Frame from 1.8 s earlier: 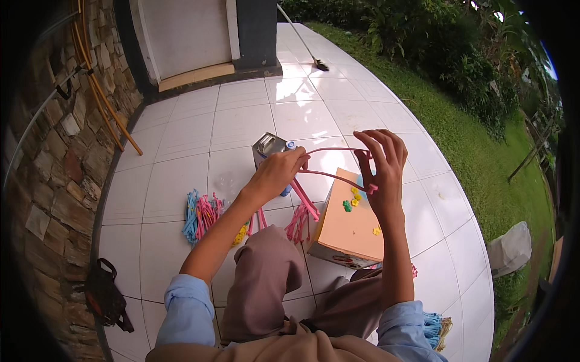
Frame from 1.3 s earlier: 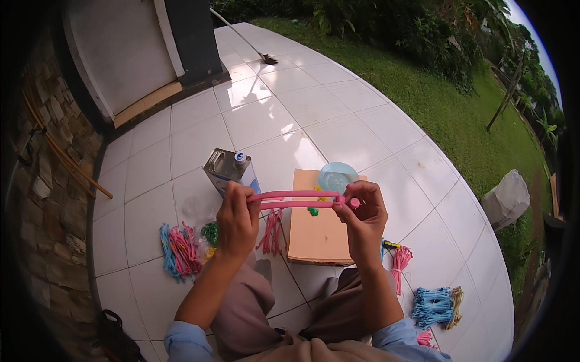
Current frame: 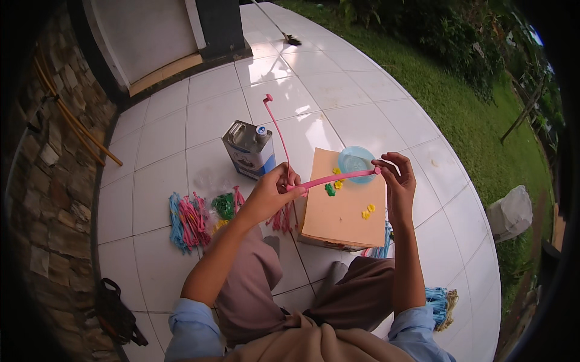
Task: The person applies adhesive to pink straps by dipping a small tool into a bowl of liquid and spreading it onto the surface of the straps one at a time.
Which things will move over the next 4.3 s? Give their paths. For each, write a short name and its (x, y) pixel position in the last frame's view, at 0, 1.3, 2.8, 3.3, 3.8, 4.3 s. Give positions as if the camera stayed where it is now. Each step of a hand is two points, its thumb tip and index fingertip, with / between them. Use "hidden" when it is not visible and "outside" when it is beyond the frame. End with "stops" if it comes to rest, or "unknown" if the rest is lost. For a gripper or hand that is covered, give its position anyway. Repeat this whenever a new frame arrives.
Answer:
pink sandal straps: (304, 184) (319, 160) (333, 182) (338, 166) (337, 180) (337, 178)
yellow flower ornament: hidden (344, 179) (354, 185) (379, 164) (348, 184) (348, 176)
left hand: (302, 189)/(291, 184) (321, 175)/(308, 172) (328, 198)/(317, 186) (326, 178)/(314, 174) (335, 191)/(320, 184) (338, 186)/(327, 181)
right hand: (382, 167)/(387, 156) (351, 180)/(349, 176) (358, 185)/(357, 181) (380, 167)/(382, 161) (353, 184)/(357, 181) (352, 176)/(356, 176)

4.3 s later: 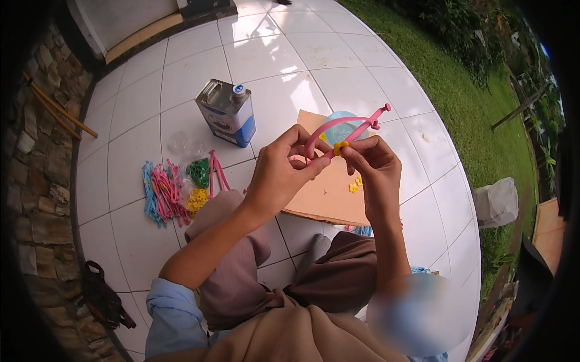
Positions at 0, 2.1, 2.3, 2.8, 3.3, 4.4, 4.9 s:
pink sandal straps: (326, 149) (282, 158) (268, 152) (272, 146) (239, 127) (282, 141) (262, 129)
yellow flower ornament: (340, 148) hidden (242, 170) (240, 174) hidden hidden hidden
left hand: (326, 158)/(314, 152) (270, 148)/(281, 138) (253, 152)/(257, 143) (259, 151)/(262, 136) (232, 111)/(247, 109) (269, 142)/(263, 154) (263, 126)/(261, 142)
right hand: (345, 148)/(349, 149) (283, 154)/(298, 141) (293, 168)/(303, 147) (327, 146)/(334, 139) (314, 165)/(318, 155) (340, 139)/(347, 127) (312, 174)/(314, 165)

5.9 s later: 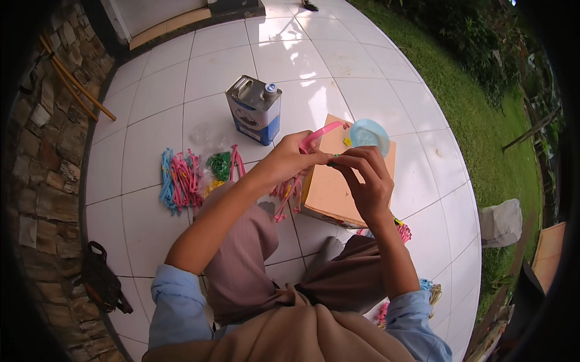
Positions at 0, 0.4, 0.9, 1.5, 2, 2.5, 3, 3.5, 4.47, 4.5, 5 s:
pink sandal straps: (308, 141) (331, 137) (348, 138) (349, 142) (345, 141) (329, 143) (173, 143) (182, 171) (183, 171) (183, 171) hidden
pink sandal straps: (236, 161) (236, 161) (236, 161) (236, 161) (236, 161) (236, 161) (236, 161) (236, 161) (241, 158) (241, 161) (240, 110)
green flower ornament: (333, 160) (353, 138) (350, 138) (350, 144) (343, 143) (350, 133) hidden hidden hidden hidden hidden
left hand: (331, 157)/(313, 149) (329, 139)/(329, 154) (337, 141)/(339, 154) (337, 146)/(334, 163) (337, 149)/(327, 164) (322, 156)/(321, 145) (185, 115)/(177, 105) (176, 156)/(172, 148) (243, 166)/(245, 154) (244, 164)/(245, 152) (237, 92)/(266, 95)
right hand: (337, 165)/(340, 158) (355, 146)/(364, 142) (352, 139)/(371, 142) (349, 141)/(371, 132) (346, 139)/(366, 134) (352, 121)/(373, 114) (225, 149)/(233, 123) (194, 177)/(188, 165) (251, 164)/(252, 161) (250, 159)/(251, 156) (337, 89)/(334, 89)

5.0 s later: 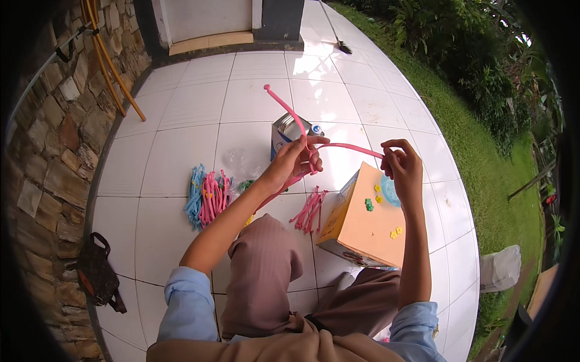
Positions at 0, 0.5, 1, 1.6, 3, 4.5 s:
pink sandal straps: (309, 152) (356, 182) (361, 193) (363, 192) (369, 189) (400, 194)
yellow flower ornament: (393, 235) (393, 235) (393, 235) (389, 233) (390, 203) (404, 201)
left hand: (306, 135)/(327, 142) (358, 181)/(357, 163) (363, 198)/(355, 192) (367, 193)/(351, 193) (376, 198)/(357, 192) (392, 206)/(386, 197)
right hand: (388, 147)/(384, 147) (394, 180)/(394, 161) (404, 194)/(405, 182) (385, 239)/(389, 228) (384, 210)/(391, 205) (404, 200)/(406, 198)

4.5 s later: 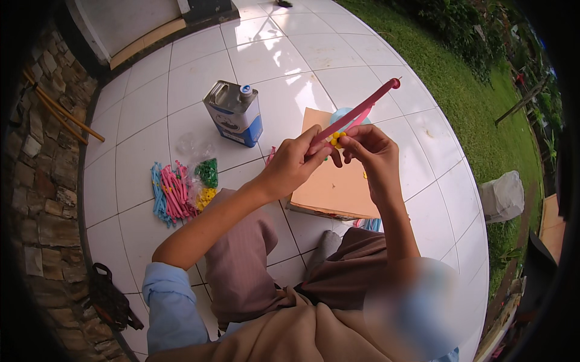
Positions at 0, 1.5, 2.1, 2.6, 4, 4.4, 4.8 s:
pink sandal straps: (331, 132) (335, 117) (352, 134) (338, 140) (270, 174) (241, 140) (235, 141)
yellow flower ornament: (337, 139) (328, 131) (330, 137) hidden hidden hidden hidden
left hand: (329, 150)/(322, 139) (324, 136)/(312, 124) (328, 147)/(326, 136) (322, 149)/(327, 140) (255, 163)/(268, 150) (234, 136)/(240, 137) (226, 144)/(229, 151)
right hand: (343, 139)/(346, 135) (360, 120)/(386, 100) (393, 118)/(394, 106) (377, 124)/(377, 111) (266, 147)/(256, 151) (268, 117)/(264, 100) (265, 109)/(257, 105)

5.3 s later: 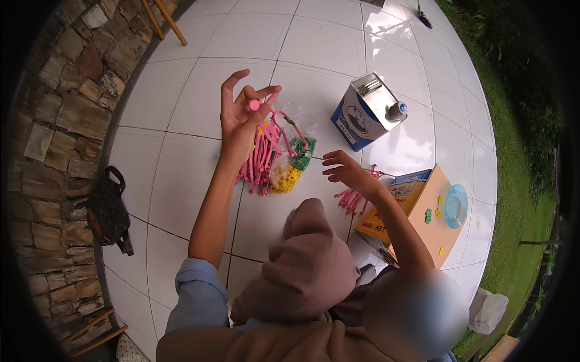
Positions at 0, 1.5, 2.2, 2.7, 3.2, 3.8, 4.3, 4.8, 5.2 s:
pink sandal straps: (269, 125) (264, 149) hidden hidden hidden hidden hidden hidden hidden
pink sandal straps: hidden (364, 184) (480, 205) (462, 226) (442, 198) (451, 203) (458, 209) (465, 213) (464, 225)
yellow flower ornament: (441, 251) (441, 251) (441, 251) (441, 251) (441, 251) (436, 246) (472, 248) (477, 254) (493, 259)
left hand: (271, 102)/(251, 72) (354, 187)/(358, 172) (474, 210)/(473, 195) (456, 217)/(451, 212) (446, 206)/(441, 195) (453, 212)/(438, 208) (459, 226)/(451, 224) (465, 236)/(457, 229) (468, 230)/(458, 226)
right hand: (329, 175)/(325, 155) (363, 191)/(367, 188) (501, 237)/(509, 227) (494, 256)/(507, 247) (486, 232)/(497, 219) (429, 245)/(438, 240) (467, 240)/(475, 239) (468, 248)/(474, 242) (486, 251)/(489, 246)

